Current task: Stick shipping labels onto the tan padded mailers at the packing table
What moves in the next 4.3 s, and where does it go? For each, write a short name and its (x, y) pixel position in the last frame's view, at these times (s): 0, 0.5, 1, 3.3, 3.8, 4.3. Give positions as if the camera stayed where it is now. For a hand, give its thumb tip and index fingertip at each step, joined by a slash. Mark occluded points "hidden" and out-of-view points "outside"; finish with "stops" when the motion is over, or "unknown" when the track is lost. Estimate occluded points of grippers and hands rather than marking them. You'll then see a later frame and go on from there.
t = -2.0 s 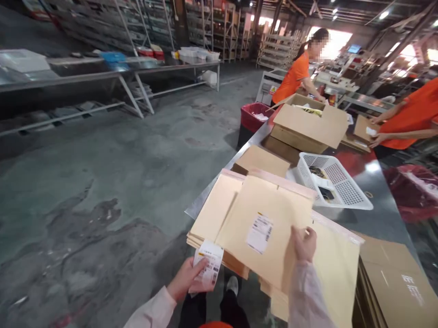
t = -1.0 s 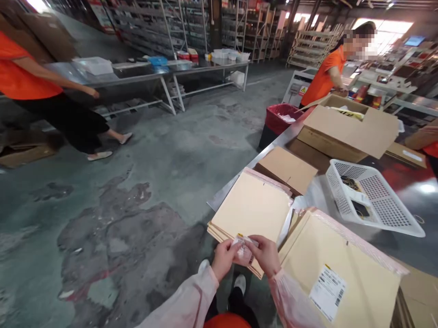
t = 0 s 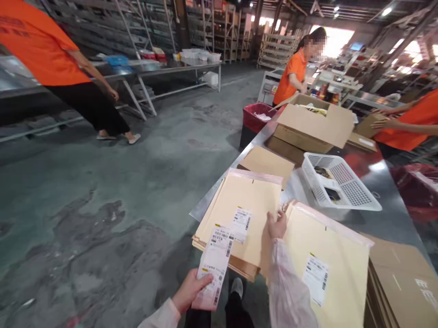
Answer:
tan padded mailer: (245, 217) (329, 274) (329, 274) hidden hidden hidden
shipping label strip with backing paper: hidden hidden (230, 266) hidden (224, 263) (220, 273)
right hand: (272, 212)/(277, 211) (276, 268)/(275, 250) (231, 253)/(231, 252) unknown

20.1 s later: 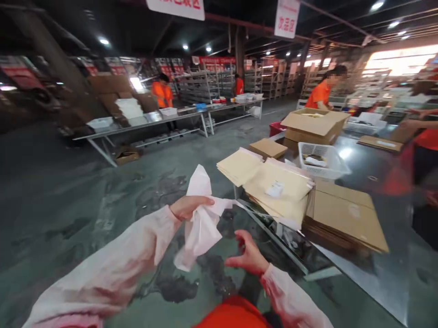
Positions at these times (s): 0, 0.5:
right hand: (228, 266)/(234, 236) (198, 153)/(200, 154)

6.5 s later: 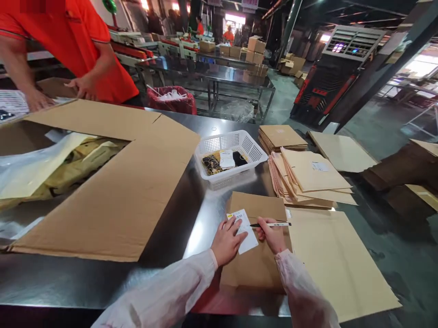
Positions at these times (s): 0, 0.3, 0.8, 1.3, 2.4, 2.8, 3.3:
white marker pen: (272, 224) (262, 221) (260, 220) (261, 220) (261, 219) (264, 220) hidden
right hand: (256, 216)/(258, 225) (246, 211)/(251, 225) (247, 213)/(251, 226) (247, 212)/(252, 226) (250, 213)/(255, 226) (252, 212)/(255, 225) unknown

